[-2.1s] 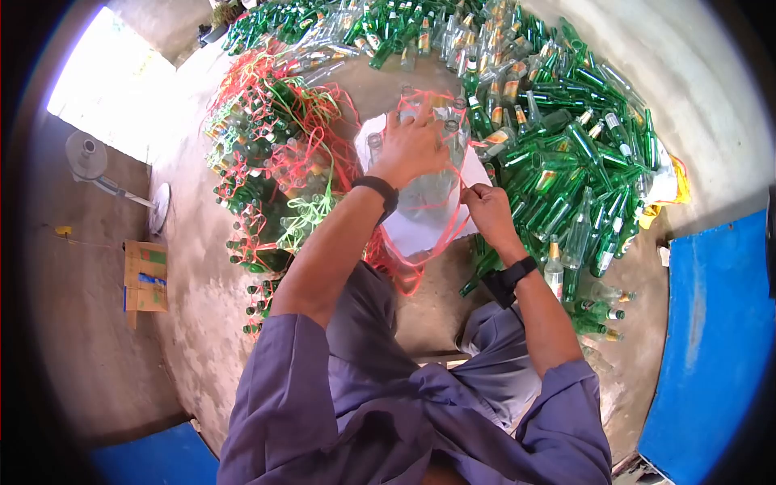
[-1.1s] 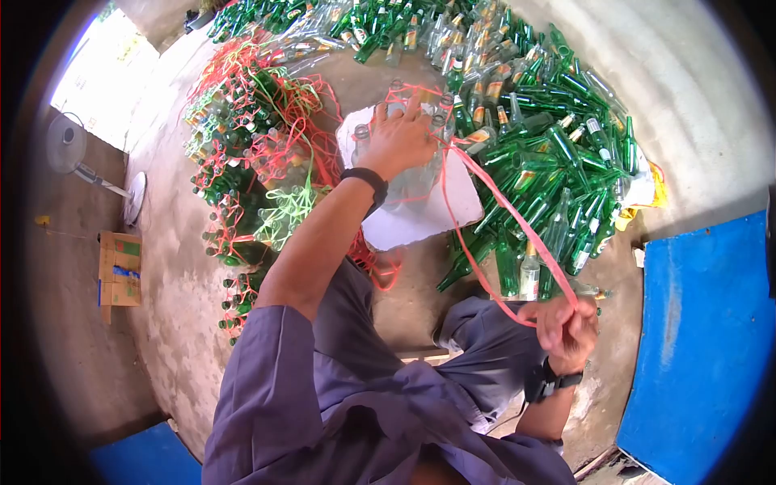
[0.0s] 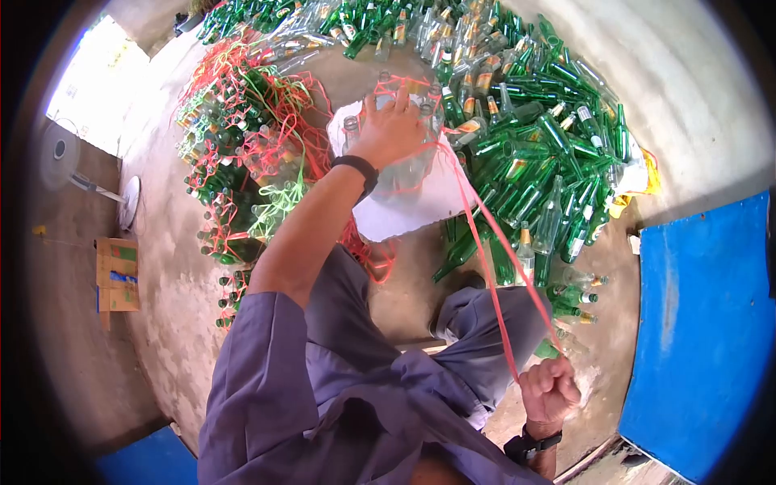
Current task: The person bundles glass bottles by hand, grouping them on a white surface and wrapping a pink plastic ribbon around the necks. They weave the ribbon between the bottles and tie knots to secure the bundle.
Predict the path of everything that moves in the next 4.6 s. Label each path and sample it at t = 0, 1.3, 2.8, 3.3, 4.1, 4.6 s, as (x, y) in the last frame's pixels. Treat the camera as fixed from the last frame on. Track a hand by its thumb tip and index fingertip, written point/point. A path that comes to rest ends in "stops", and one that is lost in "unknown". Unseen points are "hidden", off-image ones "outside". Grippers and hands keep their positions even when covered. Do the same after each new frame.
pink plastic ribbon: (487, 218) (473, 211) (486, 220) (441, 214) (503, 272) (500, 283)
right hand: (567, 376)/(553, 376) (643, 357)/(666, 269) (436, 224)/(461, 218) (447, 221)/(435, 233) (557, 360)/(545, 373) (564, 390)/(553, 406)

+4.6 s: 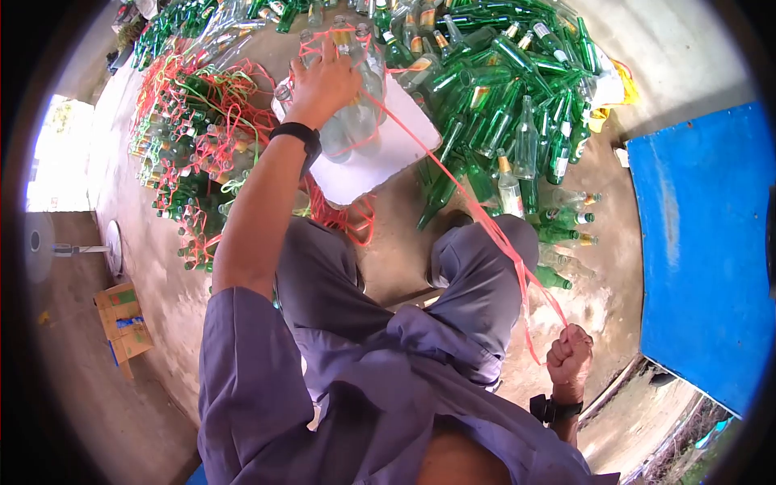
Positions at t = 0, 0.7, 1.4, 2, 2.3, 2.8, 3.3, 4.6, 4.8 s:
pink plastic ribbon: (483, 218) (519, 196) (511, 260) (451, 247) (448, 177) (398, 147) (376, 90) (376, 86) (375, 81)
left hand: (347, 70)/(341, 61) (349, 70)/(342, 62) (350, 70)/(342, 63) (348, 68)/(341, 62) (347, 71)/(340, 65) (349, 71)/(340, 65) (351, 73)/(342, 70) (350, 73)/(333, 47) (349, 74)/(333, 51)
right hand: (575, 326)/(567, 344) (619, 286)/(614, 285) (606, 293)/(598, 308) (592, 313)/(589, 315) (571, 331)/(568, 338) (412, 112)/(417, 94) (373, 84)/(371, 95) (381, 90)/(386, 104) (382, 88)/(394, 100)

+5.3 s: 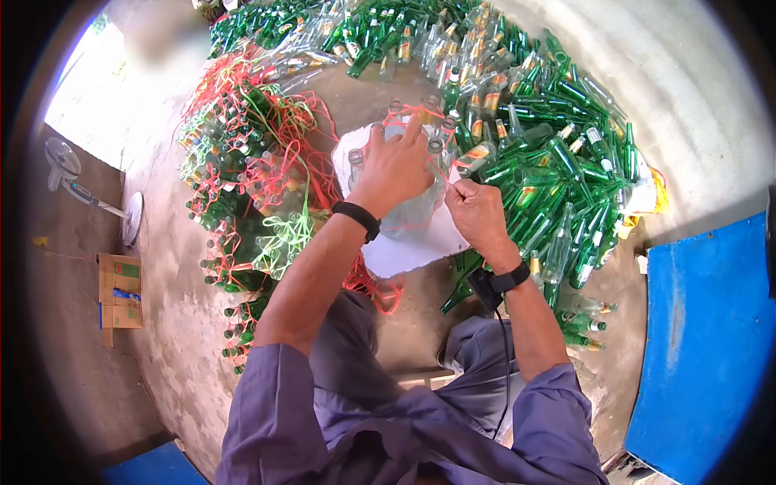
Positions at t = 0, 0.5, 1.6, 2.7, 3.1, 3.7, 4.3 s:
pink plastic ribbon: (446, 183) (450, 178) (444, 188) (443, 218) (441, 223) (440, 223) (451, 230)
left hand: (424, 172)/(417, 137) (423, 180)/(422, 144) (426, 165)/(431, 160) (419, 203)/(422, 163) (421, 190)/(421, 160) (405, 185)/(412, 161) (398, 190)/(406, 162)
right hand: (449, 188)/(458, 197) (452, 188)/(463, 199) (447, 177)/(436, 201) (438, 166)/(435, 178) (433, 171)/(429, 186) (429, 168)/(431, 182) (433, 173)/(433, 186)

